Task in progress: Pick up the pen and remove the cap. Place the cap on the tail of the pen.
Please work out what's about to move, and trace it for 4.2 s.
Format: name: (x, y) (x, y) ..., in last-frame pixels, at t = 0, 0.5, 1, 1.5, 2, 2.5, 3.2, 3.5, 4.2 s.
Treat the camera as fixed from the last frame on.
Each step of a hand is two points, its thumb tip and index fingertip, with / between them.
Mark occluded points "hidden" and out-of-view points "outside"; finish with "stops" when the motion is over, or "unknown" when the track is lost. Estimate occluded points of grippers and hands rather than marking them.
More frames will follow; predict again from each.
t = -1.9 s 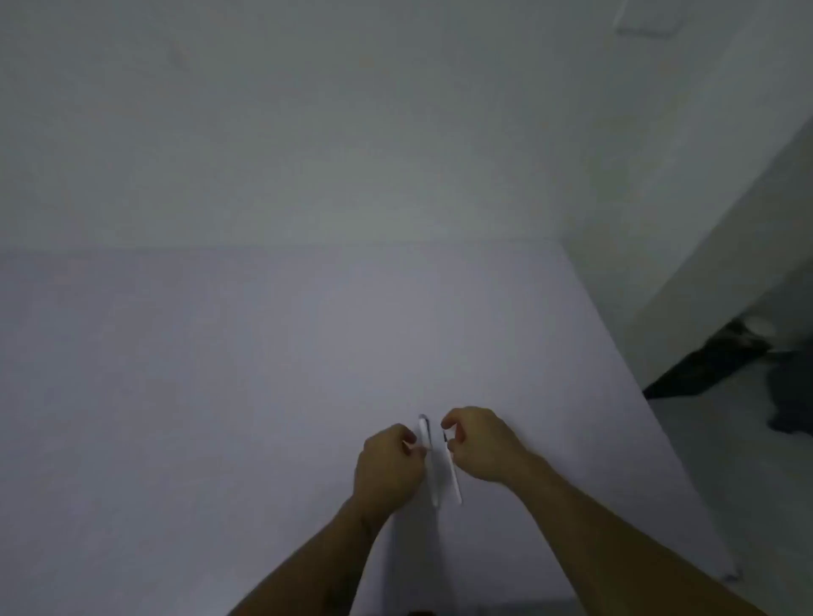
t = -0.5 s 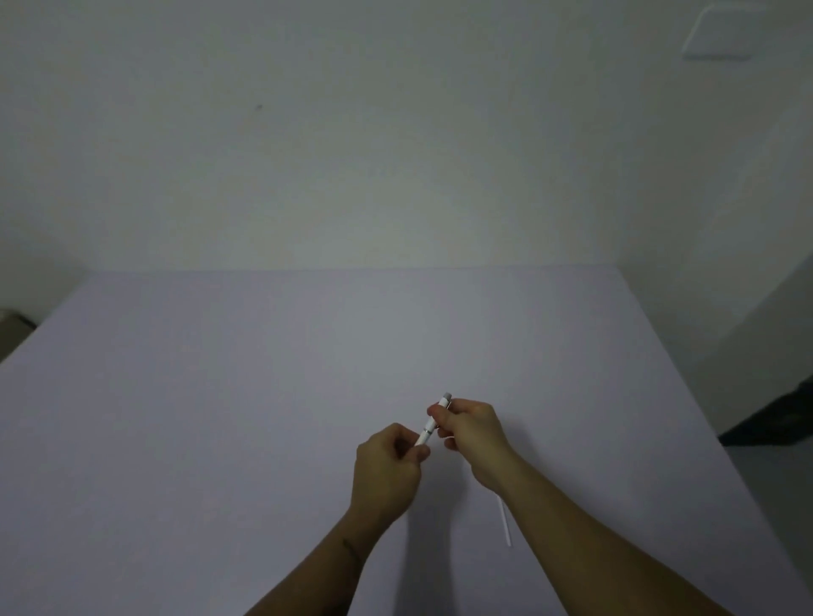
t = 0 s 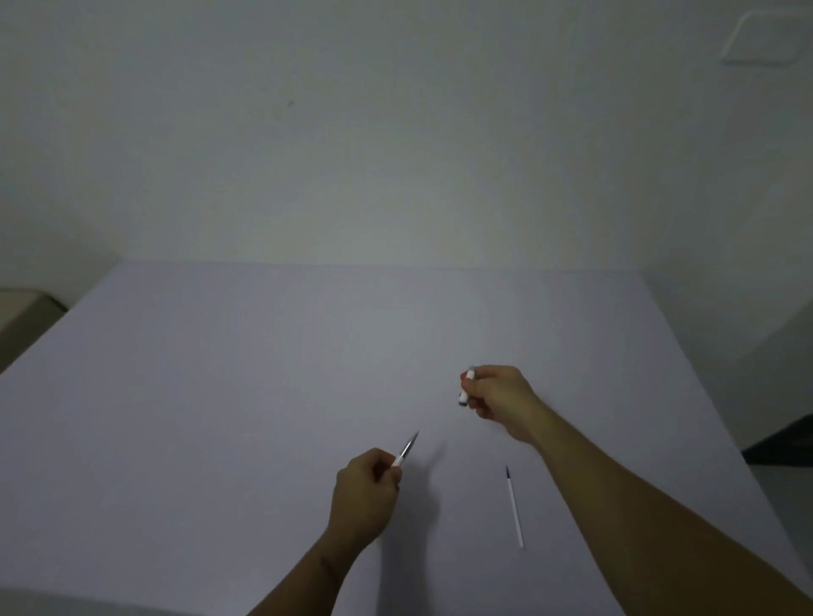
white pen barrel: (396, 464) (386, 476) (399, 467) (431, 457) (428, 462) (407, 456) (350, 438) (345, 445) (351, 437)
white pen cap with clip: (466, 387) (446, 455) (449, 479) stops
silver pen tip section: (408, 446) (394, 449) (410, 441) (444, 429) (441, 439) (425, 434) (373, 414) (366, 422) (375, 414)
left hand: (394, 471)/(401, 474) (390, 488)/(387, 479) (403, 479)/(396, 476) (431, 468)/(430, 465) (425, 469)/(428, 471) (400, 463)/(407, 463) (351, 446)/(352, 446) (343, 454)/(346, 454) (351, 445)/(353, 444)
right hand: (464, 388)/(463, 389) (444, 466)/(448, 457) (427, 446)/(423, 450) (438, 430)/(436, 438) (437, 427)/(436, 434) (424, 430)/(420, 434) (373, 409)/(369, 415) (372, 425)/(354, 420) (369, 413)/(366, 418)

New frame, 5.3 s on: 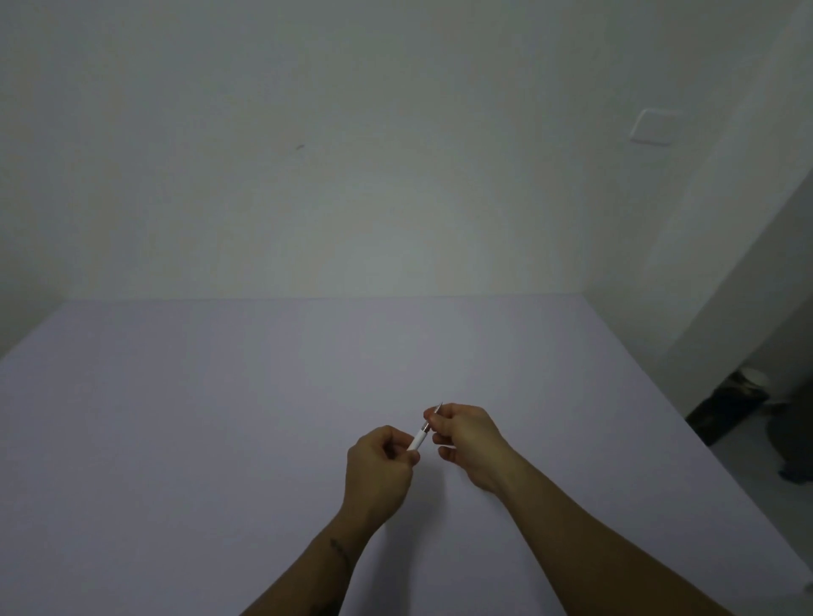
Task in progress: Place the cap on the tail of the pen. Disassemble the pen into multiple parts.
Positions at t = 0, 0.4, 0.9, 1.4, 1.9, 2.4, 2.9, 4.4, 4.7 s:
white pen barrel: (415, 443) (412, 447) (418, 445) (420, 443) (416, 440) (421, 440) (445, 433) (472, 463) (483, 460)
silver pen tip section: (431, 420) (427, 426) (434, 422) (436, 422) (434, 418) (445, 409) (476, 392) (503, 454) (511, 459)
dark ink refill: hidden hidden hidden hidden hidden (432, 426) (456, 416) (469, 439) (484, 437)
left hand: (411, 453)/(415, 450) (409, 458)/(411, 455) (410, 455)/(418, 450) (414, 453)/(419, 449) (410, 449)/(417, 445) (415, 449)/(421, 441) (437, 440)/(445, 434) (476, 470)/(469, 465) (485, 470)/(482, 463)
right hand: (433, 419)/(421, 418) (426, 424)/(420, 426) (442, 427)/(422, 423) (435, 425)/(423, 415) (435, 427)/(419, 421) (448, 413)/(435, 406) (478, 394)/(466, 390) (505, 462)/(515, 460) (509, 451)/(500, 448)

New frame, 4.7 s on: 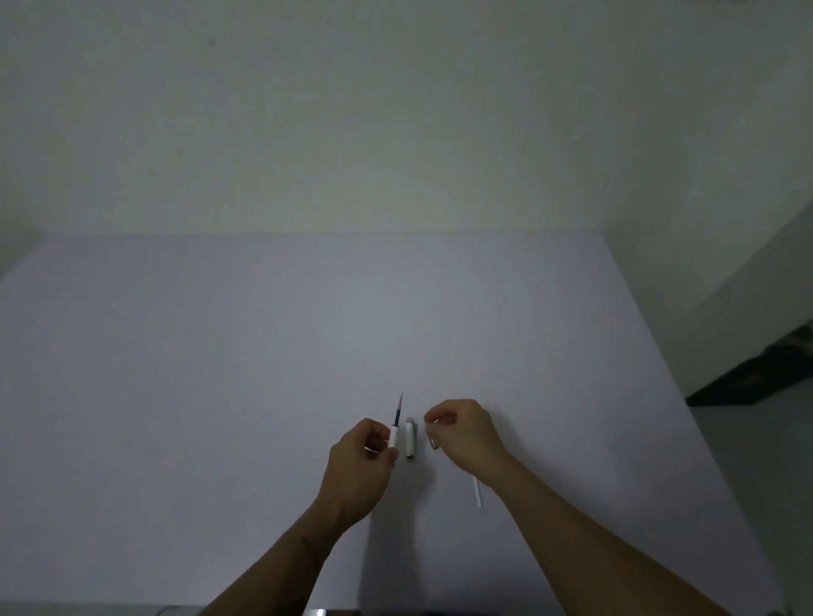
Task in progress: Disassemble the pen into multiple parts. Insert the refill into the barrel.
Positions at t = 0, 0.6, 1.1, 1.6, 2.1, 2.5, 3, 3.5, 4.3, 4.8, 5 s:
white pen barrel: (393, 438) (431, 444) (434, 458) (424, 448) (419, 449) (418, 464) (414, 456) (412, 451) (366, 465) (338, 436) (322, 437)
silver pen tip section: (432, 438) (432, 438) (432, 438) (432, 438) (432, 438) (432, 438) (432, 438) (432, 438) (389, 406) (356, 382) (335, 390)
white pen refill: (478, 492) (478, 492) (478, 492) (473, 450) (478, 439) (479, 445) (453, 411) (426, 409) (369, 444) (339, 414) (321, 418)
dark ink refill: (399, 411) (505, 395) (501, 473) hidden hidden hidden hidden hidden (501, 451) stops
left hand: (392, 449)/(390, 441) (429, 452)/(427, 450) (430, 469)/(429, 466) (419, 456)/(420, 456) (416, 457)/(415, 457) (414, 471)/(415, 469) (412, 464)/(412, 461) (409, 459)/(411, 456) (363, 469)/(363, 468) (336, 443)/(334, 442) (321, 442)/(320, 443)
right hand: (432, 427)/(425, 422) (503, 399)/(499, 401) (496, 452)/(500, 453) (473, 468)/(482, 461) (477, 465)/(483, 454) (485, 457)/(491, 450) (455, 393)/(449, 406) (428, 400)/(422, 410) (420, 434)/(434, 435) (364, 380)/(358, 377) (342, 386)/(336, 381)

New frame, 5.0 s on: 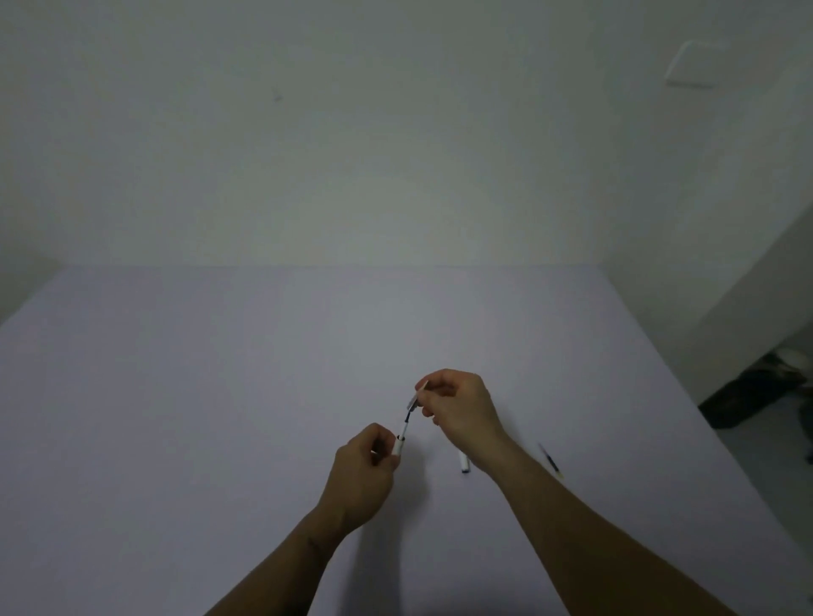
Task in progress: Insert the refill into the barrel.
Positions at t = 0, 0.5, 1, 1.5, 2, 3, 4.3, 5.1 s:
white pen barrel: (396, 448) (374, 434) (383, 441) (390, 445) (380, 448) (375, 444) (368, 438) (366, 440)
silver pen tip section: (418, 398) (405, 406) (403, 431) (410, 438) (401, 443) (395, 441) (389, 434) (391, 436)
white pen refill: (405, 425) (390, 419) hidden hidden hidden hidden hidden hidden
left hand: (395, 453)/(395, 453) (372, 442)/(373, 439) (378, 447)/(381, 443) (381, 450)/(385, 448) (370, 451)/(376, 448) (365, 445)/(370, 443) (356, 439)/(363, 436) (354, 441)/(362, 439)
right hand: (422, 395)/(415, 391) (410, 409)/(402, 407) (403, 417)/(409, 441) (412, 428)/(417, 446) (402, 439)/(406, 448) (396, 438)/(400, 438) (392, 433)/(394, 433) (395, 438)/(395, 440)

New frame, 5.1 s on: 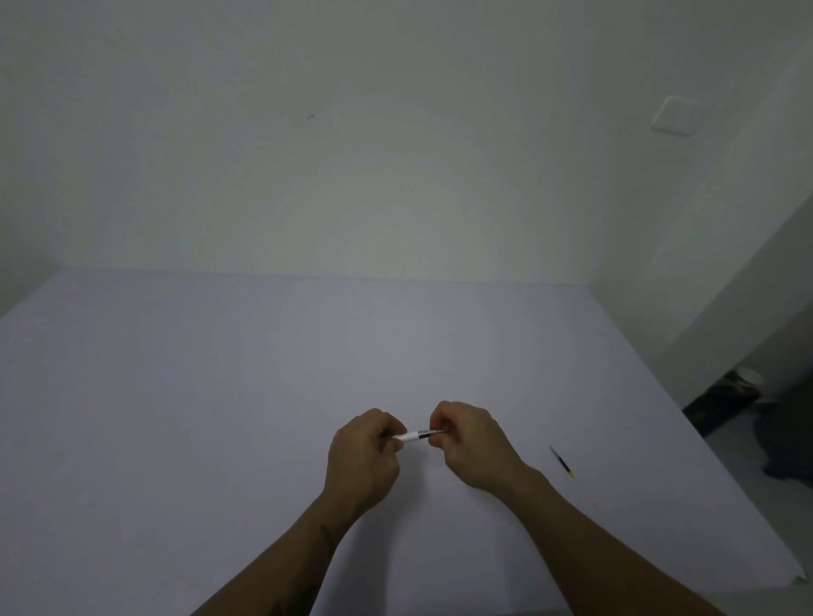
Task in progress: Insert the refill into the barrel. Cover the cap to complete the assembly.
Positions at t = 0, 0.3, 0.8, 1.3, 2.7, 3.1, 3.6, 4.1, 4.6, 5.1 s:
white pen barrel: (406, 437) (405, 439) (406, 436) (409, 428) (418, 446) (423, 463) (433, 465) (426, 465) (418, 468) (434, 453)
white pen cap with clip: hidden hidden hidden hidden (483, 454) (489, 461) (488, 458) (471, 455) (460, 456) (458, 426)
silver pen tip section: (429, 433) (429, 434) (428, 432) (431, 422) (440, 440) (444, 457) (455, 460) (446, 460) (436, 462) (444, 444)
left hand: (394, 439)/(402, 436) (394, 441)/(401, 437) (394, 438)/(401, 434) (398, 431)/(405, 426) (409, 447)/(415, 445) (414, 464)/(418, 463) (424, 469)/(429, 465) (415, 468)/(423, 466) (407, 469)/(414, 467) (428, 463)/(431, 462)
right hand: (434, 435)/(435, 436) (431, 445)/(429, 429) (427, 433)/(428, 429) (430, 425)/(433, 420) (498, 457)/(481, 430) (496, 472)/(479, 454) (493, 465)/(490, 462) (475, 459)/(468, 455) (474, 457)/(460, 448) (455, 426)/(452, 422)

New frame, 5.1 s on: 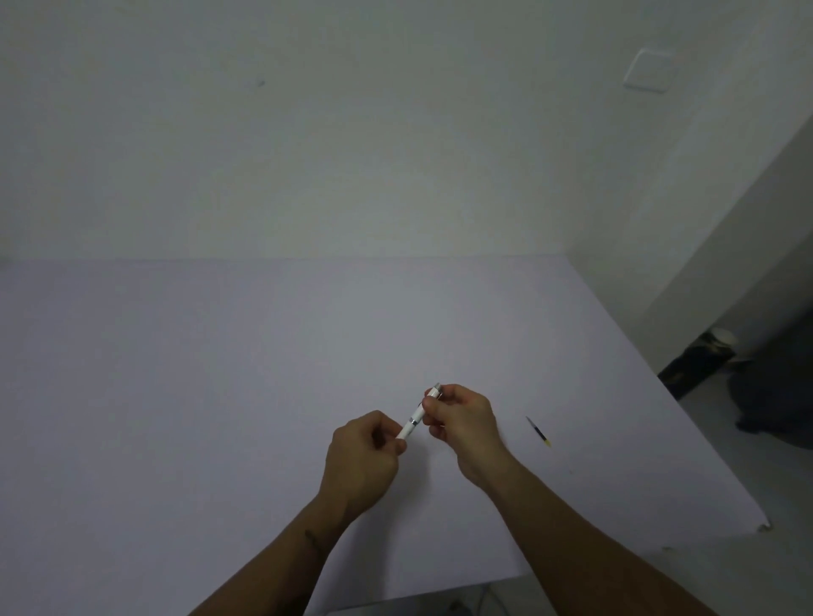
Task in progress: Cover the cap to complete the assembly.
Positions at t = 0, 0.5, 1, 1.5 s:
white pen barrel: (404, 432) (396, 424) (410, 411) (470, 439)
white pen cap with clip: (427, 403) (413, 392) (429, 379) (475, 385)
left hand: (399, 442)/(401, 441) (394, 433)/(395, 431) (411, 417)/(408, 413) (425, 444)/(410, 406)
right hand: (425, 403)/(422, 399) (413, 392)/(408, 389) (418, 393)/(414, 390) (472, 403)/(471, 388)

